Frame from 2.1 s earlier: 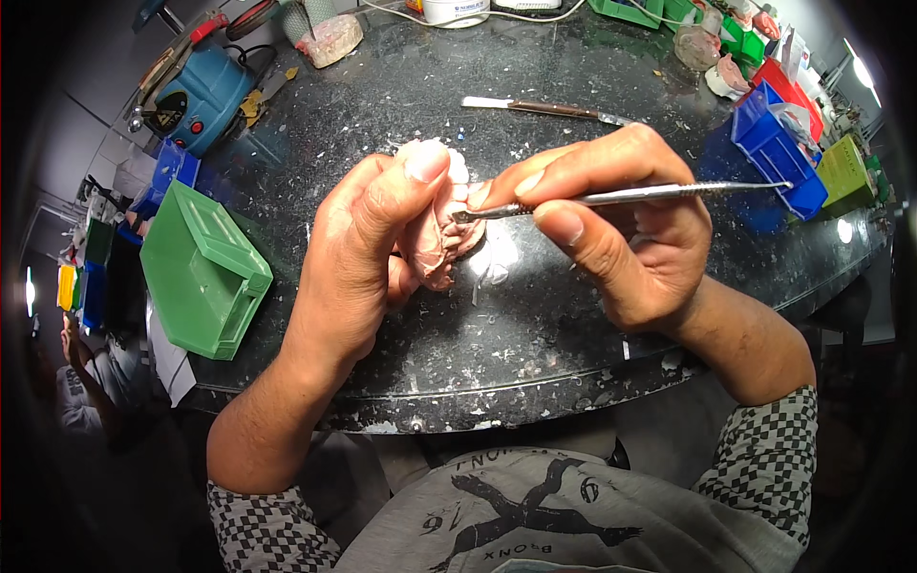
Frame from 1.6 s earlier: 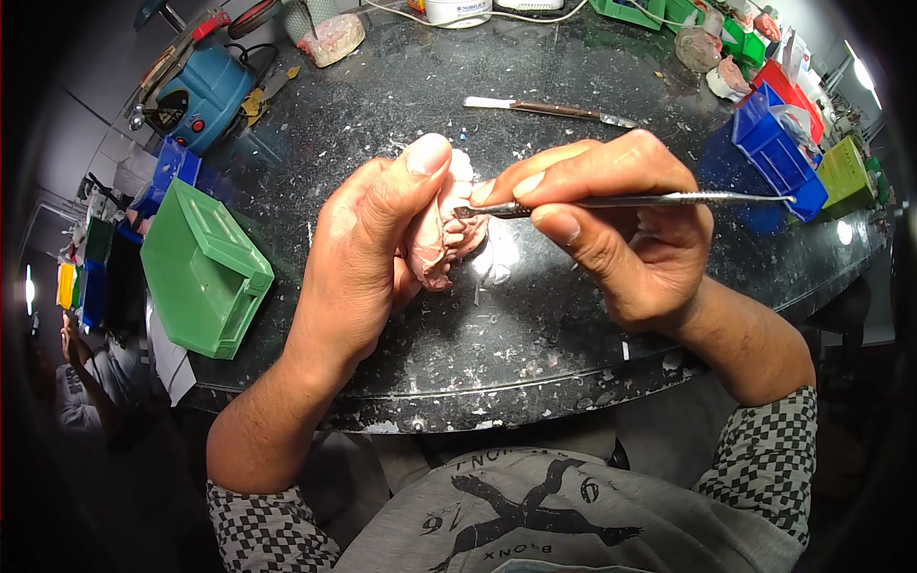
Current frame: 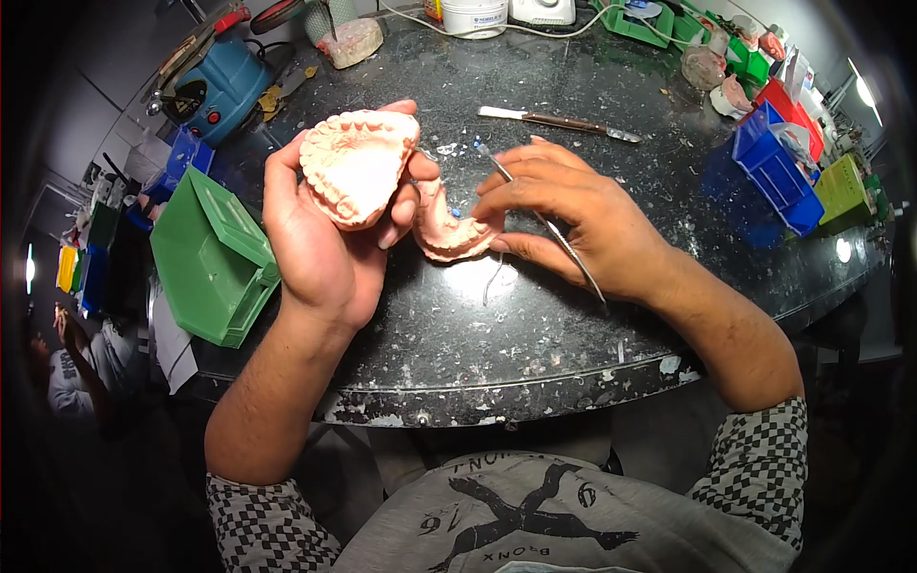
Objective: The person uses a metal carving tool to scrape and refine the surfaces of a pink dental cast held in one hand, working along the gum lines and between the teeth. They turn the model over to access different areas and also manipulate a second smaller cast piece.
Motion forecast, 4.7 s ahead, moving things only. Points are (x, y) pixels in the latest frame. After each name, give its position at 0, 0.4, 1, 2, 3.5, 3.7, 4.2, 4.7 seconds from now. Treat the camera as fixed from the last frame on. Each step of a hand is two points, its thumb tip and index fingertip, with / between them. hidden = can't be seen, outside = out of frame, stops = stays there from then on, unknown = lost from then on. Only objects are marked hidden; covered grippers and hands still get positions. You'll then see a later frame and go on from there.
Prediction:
large pink upper dental cast: (357, 166) (372, 170) (396, 185) (428, 176) (461, 156) stops
small pink horseshoe dental cast: (454, 232) (496, 190) (514, 189) stops
metal carving tool: (545, 221) (562, 211) (619, 185) (602, 210) (607, 183) (607, 183) (607, 185) (616, 185)
left hand: (309, 136)/(408, 108) (305, 118)/(429, 126) (330, 110)/(450, 132) (471, 190)/(469, 129) (461, 182)/(433, 117) (464, 183)/(432, 117) (464, 184)/(433, 121) (442, 169)/(441, 123)
right hand: (507, 248)/(498, 212) (508, 243)/(524, 203) (560, 147)/(526, 131) (550, 207)/(539, 170) (526, 188)/(526, 125) (527, 185)/(526, 128) (526, 186)/(524, 133) (529, 187)/(533, 135)

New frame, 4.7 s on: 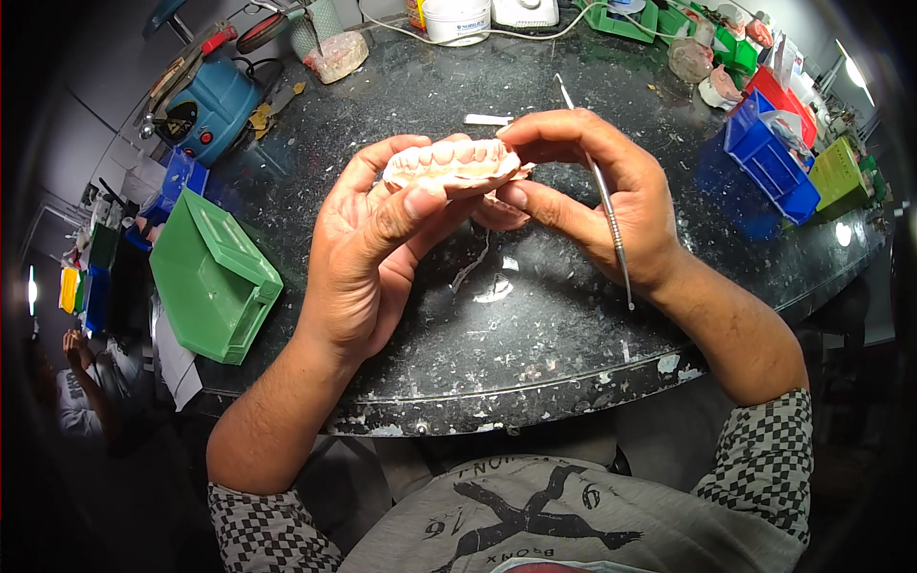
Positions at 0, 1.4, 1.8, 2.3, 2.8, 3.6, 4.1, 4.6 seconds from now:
large pink upper dental cast: (450, 166) (479, 196) (438, 227) (429, 189) (450, 188) (433, 153) (425, 152) (400, 202)
metal carving tool: (602, 188) (632, 193) (603, 223) (589, 197) (583, 185) (624, 126) (619, 142) (639, 142)
left hand: (422, 184)/(424, 136) (459, 272)/(481, 149) (498, 275)/(461, 184) (409, 162)/(463, 174) (369, 162)/(488, 159) (403, 186)/(438, 114) (322, 145)/(445, 120) (305, 130)/(474, 145)
right hand: (514, 195)/(515, 142) (533, 211)/(534, 135) (528, 229)/(503, 173) (551, 179)/(544, 109) (536, 187)/(517, 151) (575, 137)/(545, 128) (577, 148)/(546, 116) (585, 144)/(549, 116)

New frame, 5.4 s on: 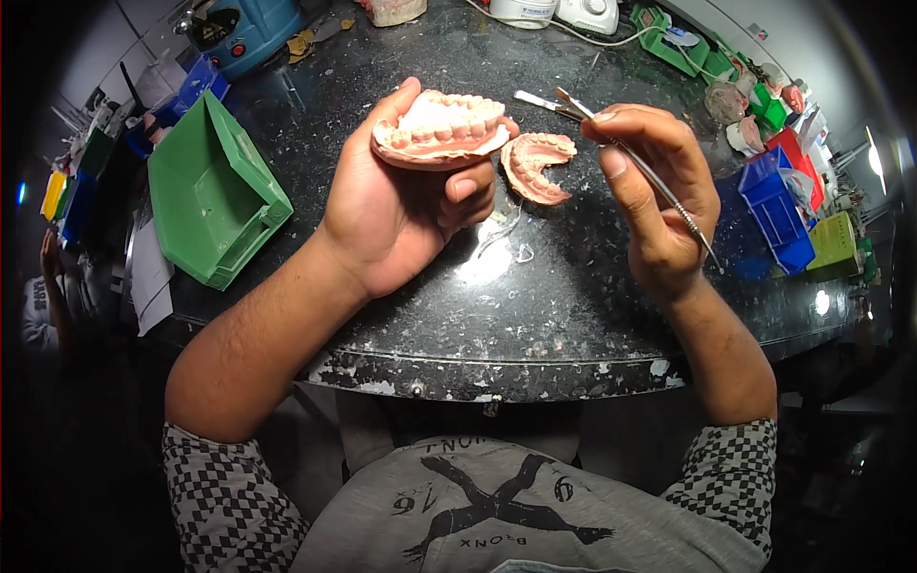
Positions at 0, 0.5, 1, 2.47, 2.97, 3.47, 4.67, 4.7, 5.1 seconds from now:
large pink upper dental cast: (440, 130) (459, 136) (471, 152) (471, 155) (469, 154) stops
metal carving tool: (645, 172) (621, 196) (616, 227) (606, 224) (602, 221) (603, 227) (610, 222) (610, 221) (606, 230)
left hand: (419, 78)/(515, 123) (436, 93)/(507, 124) (462, 111)/(509, 145) (467, 123)/(510, 152) (464, 121)/(506, 150) (463, 120)/(503, 153) (459, 118)/(503, 152) (460, 119)/(504, 153) (450, 116)/(499, 145)
right hand: (610, 159)/(608, 122) (597, 186)/(602, 139) (572, 216)/(582, 176) (565, 209)/(569, 179) (563, 208)/(563, 178) (563, 210)/(563, 176) (567, 211)/(569, 177) (569, 210)/(571, 175) (562, 215)/(564, 178)

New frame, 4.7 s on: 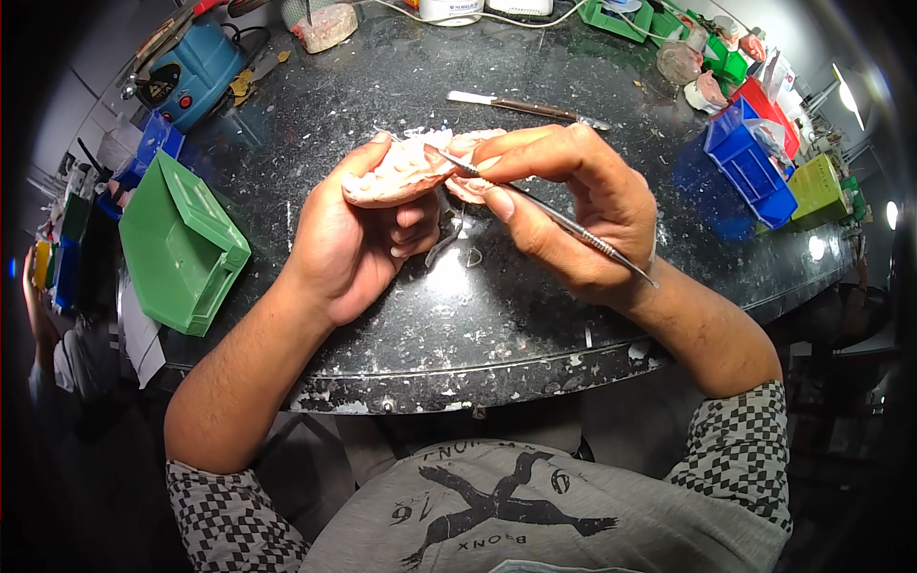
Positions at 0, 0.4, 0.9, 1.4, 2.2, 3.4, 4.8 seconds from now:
large pink upper dental cast: (398, 169) (396, 169) (398, 171) (397, 171) (389, 145) (391, 159) (408, 189)
metal carving tool: (545, 209) (540, 221) (534, 220) (528, 215) (579, 150) (556, 175) (555, 180)
left hand: (385, 134)/(433, 159) (376, 133)/(429, 152) (376, 136)/(433, 158) (375, 135)/(430, 150) (363, 123)/(417, 128) (322, 116)/(432, 129) (348, 116)/(469, 139)
right hand: (500, 206)/(491, 171) (493, 213)/(483, 175) (493, 216)/(475, 181) (489, 214)/(474, 176) (539, 138)/(528, 104) (513, 170)/(505, 121) (516, 180)/(515, 140)

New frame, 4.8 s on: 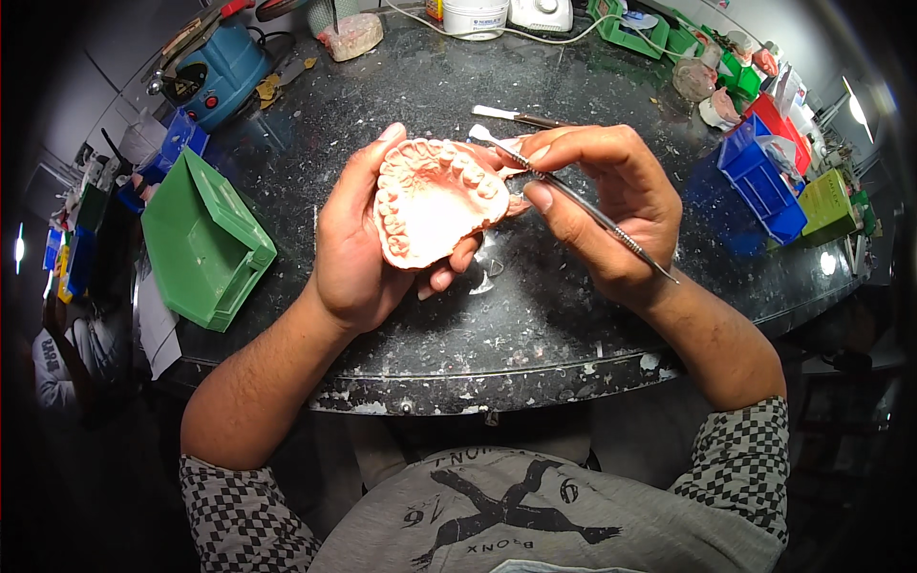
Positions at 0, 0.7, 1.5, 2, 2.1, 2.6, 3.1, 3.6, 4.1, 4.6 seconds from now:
large pink upper dental cast: (436, 201) (434, 203) (417, 139) (397, 134) (406, 128) (403, 154) (406, 172) (418, 183) (405, 175) (424, 189)
metal carving tool: (576, 198) (577, 200) (591, 186) (593, 83) (584, 79) (630, 101) (597, 173) (588, 194) (603, 201) (613, 229)
left hand: (380, 128)/(495, 155) (374, 125)/(495, 159) (444, 186)/(455, 110) (426, 151)/(413, 95) (420, 144)/(413, 82) (447, 167)/(458, 121) (432, 157)/(462, 121) (399, 134)/(471, 133) (440, 171)/(456, 131) (480, 194)/(480, 141)
right hand: (539, 197)/(539, 159) (544, 198)/(540, 165) (548, 190)/(552, 153) (586, 96)/(556, 107) (575, 102)/(544, 109) (597, 119)/(553, 133) (551, 170)/(540, 140) (541, 191)/(534, 157) (534, 200)/(532, 168) (540, 215)/(547, 186)

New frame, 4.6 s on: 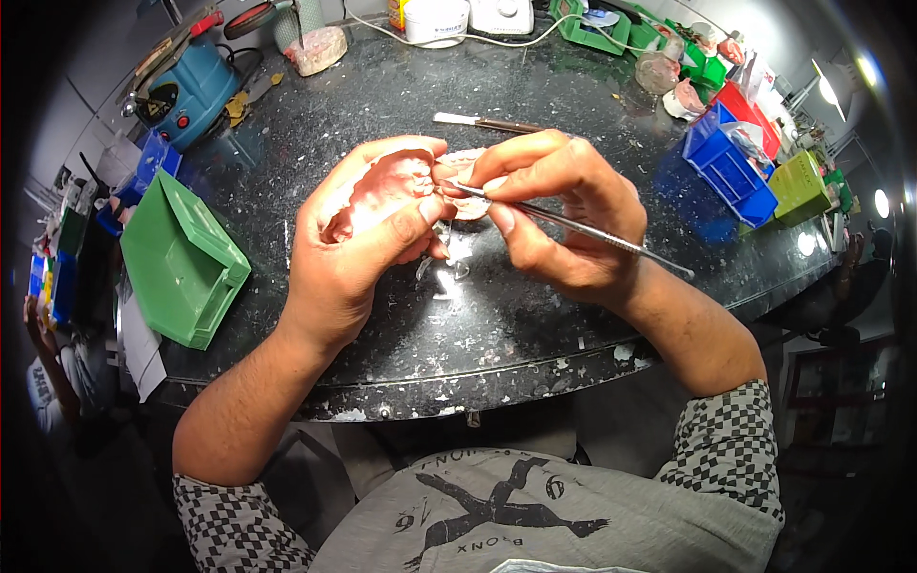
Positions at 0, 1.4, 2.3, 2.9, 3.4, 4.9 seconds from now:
large pink upper dental cast: (384, 198) (393, 204) (383, 197) (382, 174) (429, 221) (427, 221)
metal carving tool: (567, 223) (546, 224) (554, 194) (577, 91) (523, 159) (498, 166)
left hand: (436, 200)/(436, 148) (435, 206)/(436, 158) (429, 195)/(427, 150) (426, 181)/(429, 151) (474, 246)/(456, 206) (457, 267)/(459, 219)
right hand: (496, 215)/(498, 187) (476, 220)/(478, 199) (491, 181)/(482, 163) (562, 82)/(538, 92) (499, 169)/(478, 163) (479, 179)/(468, 185)

